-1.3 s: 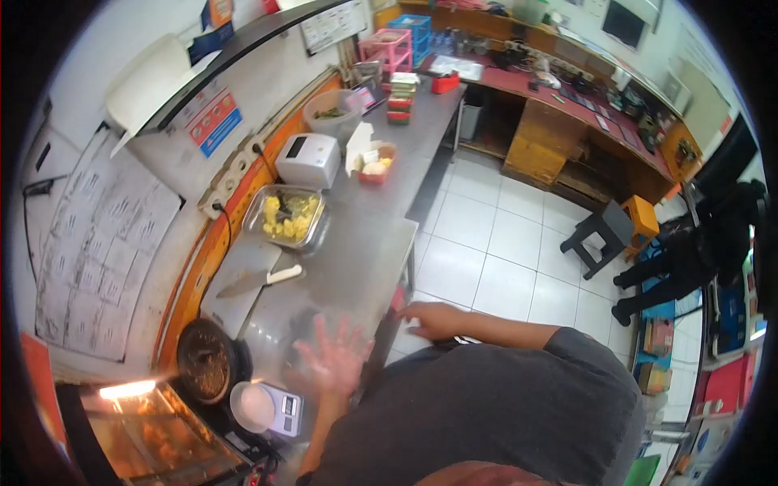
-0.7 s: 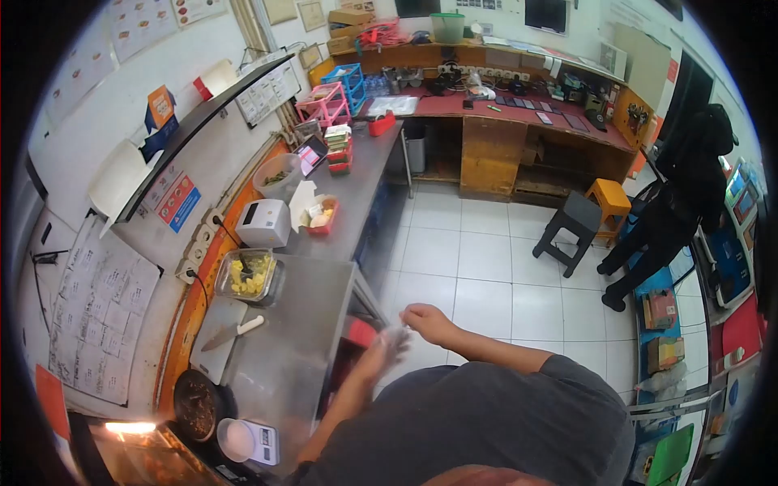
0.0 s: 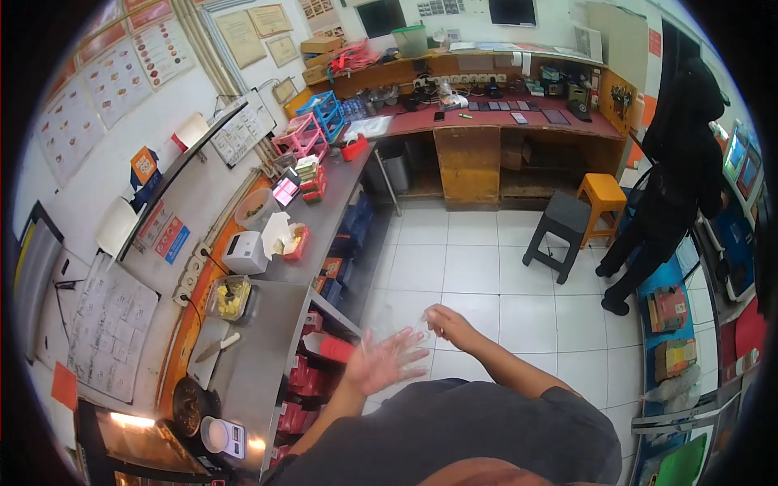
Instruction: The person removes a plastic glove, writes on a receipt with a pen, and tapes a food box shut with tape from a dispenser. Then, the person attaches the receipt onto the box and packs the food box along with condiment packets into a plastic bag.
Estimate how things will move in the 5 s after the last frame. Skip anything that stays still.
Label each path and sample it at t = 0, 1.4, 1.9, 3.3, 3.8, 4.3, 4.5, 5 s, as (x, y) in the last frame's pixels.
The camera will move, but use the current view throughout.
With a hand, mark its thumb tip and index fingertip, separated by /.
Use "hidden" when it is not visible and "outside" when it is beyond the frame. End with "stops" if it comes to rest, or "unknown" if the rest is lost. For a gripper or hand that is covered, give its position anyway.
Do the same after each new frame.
clear plastic glove: (389, 352) (360, 340) (331, 352) (194, 423) (190, 428) stops
dark stone pestle: hidden hidden hidden (177, 395) (177, 395) (177, 404) (168, 404) (173, 416)
left hand: (367, 326)/(413, 329) (321, 348)/(348, 333) (294, 355)/(303, 343) (178, 425)/(185, 429) (163, 410)/(166, 426) (184, 392)/(185, 403) (167, 402)/(174, 404) (183, 419)/(185, 427)
right hand: (429, 316)/(428, 326) (411, 309)/(412, 321) (381, 335)/(381, 334) (267, 326)/(270, 327) (280, 320)/(284, 321) (265, 327)/(267, 328) stops

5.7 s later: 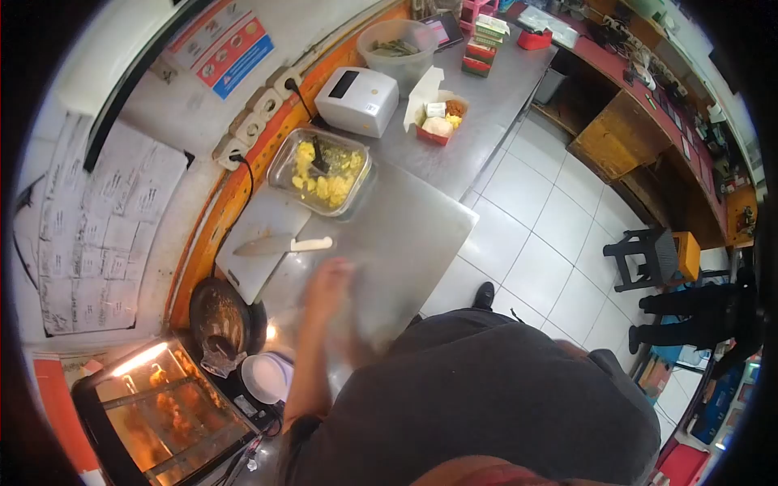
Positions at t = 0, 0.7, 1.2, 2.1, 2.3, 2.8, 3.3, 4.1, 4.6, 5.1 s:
white paper receipt: (435, 111) (435, 111) (451, 92) (672, 119) (681, 133) (684, 136) (683, 132) (681, 113) (684, 100) (683, 103)
left hand: (346, 268)/(343, 263) (497, 131)/(484, 135) (459, 87)/(451, 86) (674, 109)/(677, 105) (684, 121)/(689, 118) (689, 123)/(692, 120) (692, 126)/(689, 116) (691, 117)/(689, 100) stops
right hand: (547, 351)/(541, 336) (596, 234)/(597, 223) (576, 158)/(575, 157) (689, 136)/(686, 126) (697, 151)/(694, 142) (700, 161)/(695, 150) (701, 158)/(695, 147) (663, 178)/(651, 176) (626, 261)/(624, 261) (622, 262)/(618, 263)

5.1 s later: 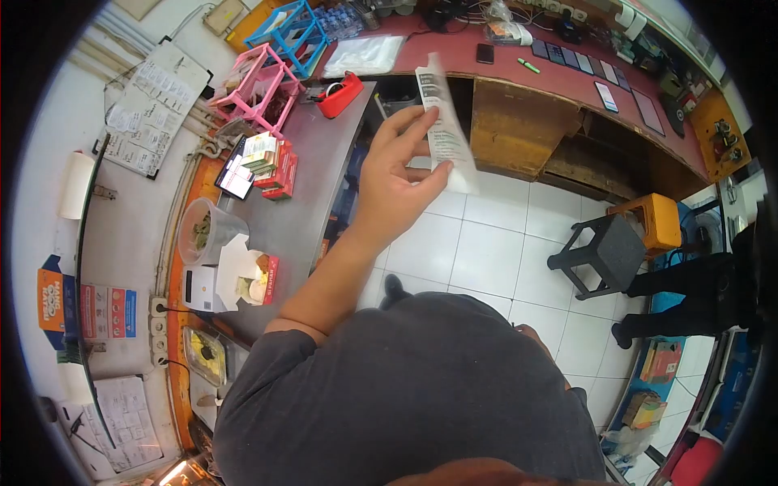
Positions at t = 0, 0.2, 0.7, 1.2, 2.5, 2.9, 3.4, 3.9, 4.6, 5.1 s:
white paper receipt: (446, 126) (453, 123) (450, 127) (456, 129) (462, 141) (337, 193) (249, 278) (242, 266) (232, 237) hidden
left hand: (446, 167)/(435, 110) (448, 167)/(438, 110) (447, 171)/(434, 113) (453, 177)/(439, 114) (461, 198)/(445, 124) (349, 215)/(329, 192) (254, 276)/(242, 275) (244, 264)/(243, 270) (295, 208)/(291, 215) (313, 214)/(311, 221)
right hand: (513, 335)/(512, 333) (511, 330)/(511, 330) (512, 331)/(513, 331) (512, 331)/(513, 331) (510, 333)/(511, 335) (512, 327)/(511, 326) (475, 250)/(478, 251) (341, 156)/(352, 161) (279, 98)/(278, 98) (276, 105)/(275, 103)

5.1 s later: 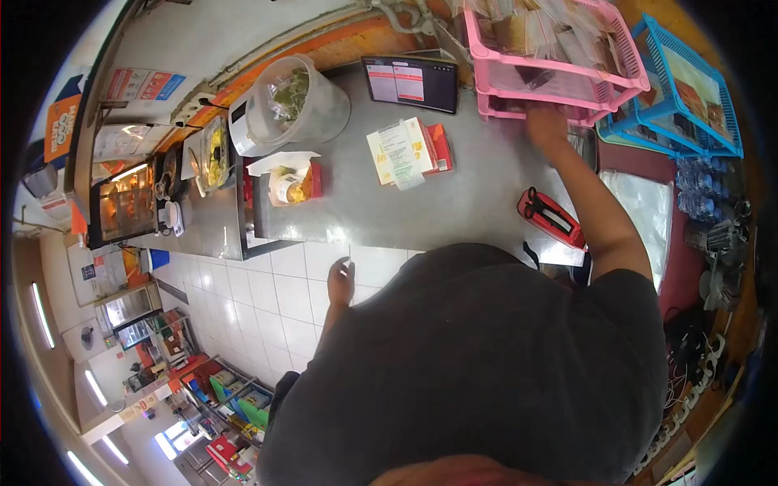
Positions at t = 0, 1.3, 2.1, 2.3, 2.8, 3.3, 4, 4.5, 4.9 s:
white paper receipt: hidden (277, 203) (367, 247) (434, 233) (462, 221) (448, 214) stops
black pen: (547, 211) hidden (535, 215) (543, 205) (563, 241) (491, 235) (467, 232) (467, 221) (548, 237)
left hand: (353, 265)/(348, 259) (279, 198)/(275, 192) (371, 240)/(380, 228) (438, 232)/(445, 220) (457, 233)/(463, 216) (447, 228)/(450, 214) (448, 236)/(448, 211) stops
right hand: (531, 110)/(538, 102) (361, 244)/(366, 235) (532, 227)/(540, 212) (537, 211)/(538, 202) (572, 217)/(562, 233) (477, 238)/(479, 236) (454, 234)/(455, 232) (453, 226)/(454, 223) (529, 225)/(531, 223)

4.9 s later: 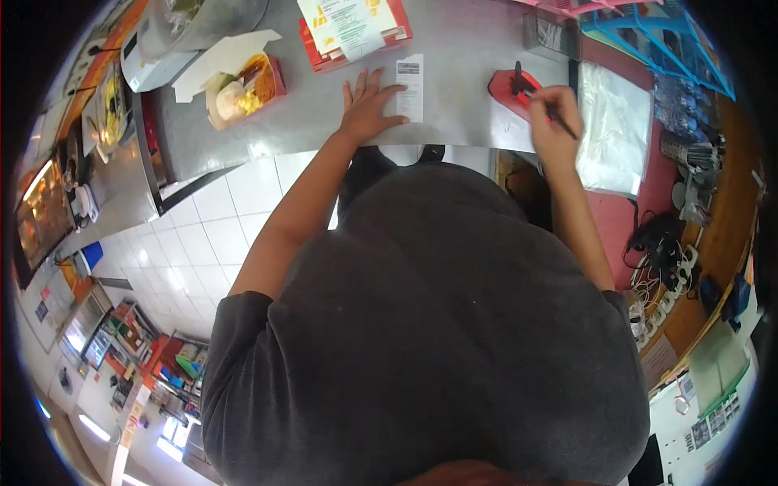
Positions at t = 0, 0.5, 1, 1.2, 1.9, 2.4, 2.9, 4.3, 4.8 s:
white paper receipt: (410, 87) (402, 89) (338, 116) (236, 120) (181, 129) stops
red and white food box: (244, 91) (244, 91) (244, 91) (244, 91) (245, 93) (265, 84) (266, 88) stops
black pen: (553, 114) (527, 65) stops
left hand: (406, 122)/(403, 88) (404, 118)/(398, 94) (322, 127)/(320, 116) (207, 142)/(203, 132) (166, 128)/(160, 115) (217, 114)/(192, 98) (199, 101)/(211, 108) (199, 94)/(207, 110) (190, 98)/(209, 104)
right hand: (534, 96)/(537, 94) (541, 93)/(564, 59) (380, 106)/(377, 89) (219, 105)/(213, 87) (231, 110)/(229, 97) (240, 92)/(265, 57) (228, 79)/(261, 75) (240, 77)/(267, 78) (243, 77)/(270, 78)

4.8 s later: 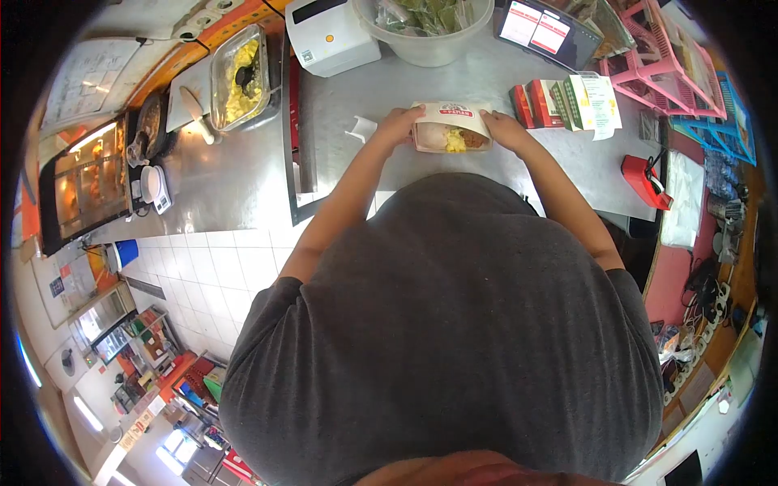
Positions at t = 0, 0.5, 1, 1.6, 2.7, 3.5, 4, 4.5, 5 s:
red and white food box: (451, 128) (451, 126) (452, 127) (454, 127) (455, 126) (454, 128) (451, 126) (485, 155) (550, 161)
left hand: (424, 104)/(421, 118) (430, 113)/(419, 114) (429, 109)/(423, 113) (428, 115)/(412, 110) (450, 151)/(447, 107) (446, 151)/(462, 127) (450, 154)/(463, 130) (481, 174)/(496, 160) (559, 179)/(575, 173)
right hand: (481, 109)/(488, 119) (480, 111)/(489, 116) (481, 114)/(489, 118) (479, 114)/(492, 115) (471, 150)/(475, 104) (479, 151)/(463, 130) (478, 144)/(467, 129) (619, 199)/(623, 195) (664, 206)/(669, 186)

